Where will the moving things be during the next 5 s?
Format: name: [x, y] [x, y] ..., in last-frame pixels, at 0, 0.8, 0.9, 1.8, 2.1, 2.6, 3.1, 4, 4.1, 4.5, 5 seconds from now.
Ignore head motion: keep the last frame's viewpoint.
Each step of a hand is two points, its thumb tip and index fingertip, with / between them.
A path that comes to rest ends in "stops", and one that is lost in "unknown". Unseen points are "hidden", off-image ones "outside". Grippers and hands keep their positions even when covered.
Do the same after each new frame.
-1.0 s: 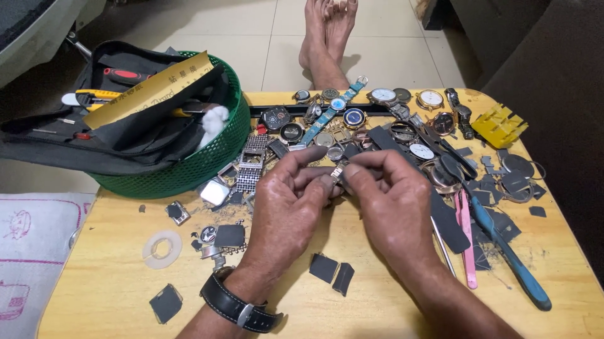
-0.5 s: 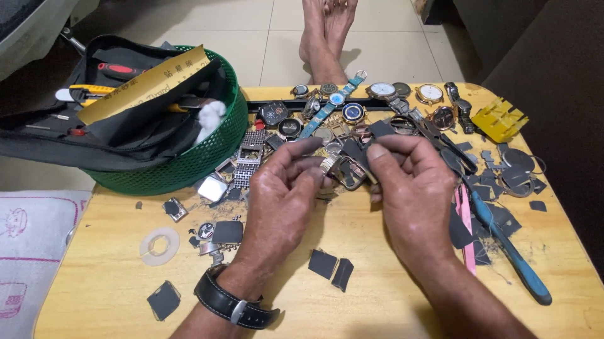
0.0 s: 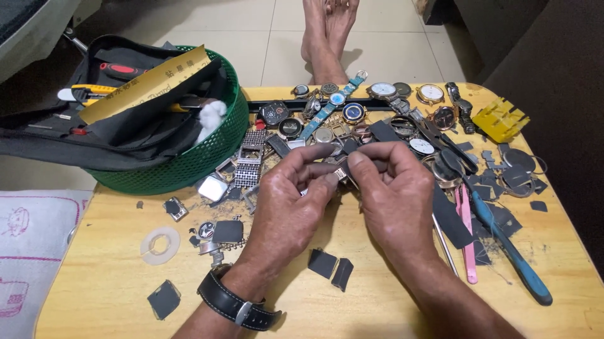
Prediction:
small dark sandpaper piece: [347, 167] [340, 172] [346, 168] [337, 176] [340, 172] [344, 167] [345, 165] [349, 160] [349, 158] [349, 164] [345, 163]
left hand: [333, 185]/[332, 147] [328, 177]/[329, 149] [326, 179]/[329, 152] [323, 180]/[331, 153] [323, 177]/[324, 149] [322, 179]/[325, 147] [323, 184]/[329, 144] [320, 183]/[333, 149] [320, 182]/[330, 145] [337, 180]/[351, 174] [327, 180]/[349, 174]
right hand: [354, 164]/[357, 154] [346, 171]/[347, 161] [349, 165]/[353, 156] [342, 174]/[344, 163] [346, 172]/[349, 156] [349, 167]/[356, 153] [351, 167]/[357, 156] [356, 163]/[362, 149] [354, 159]/[360, 150] [355, 165]/[368, 142] [349, 167]/[360, 155]

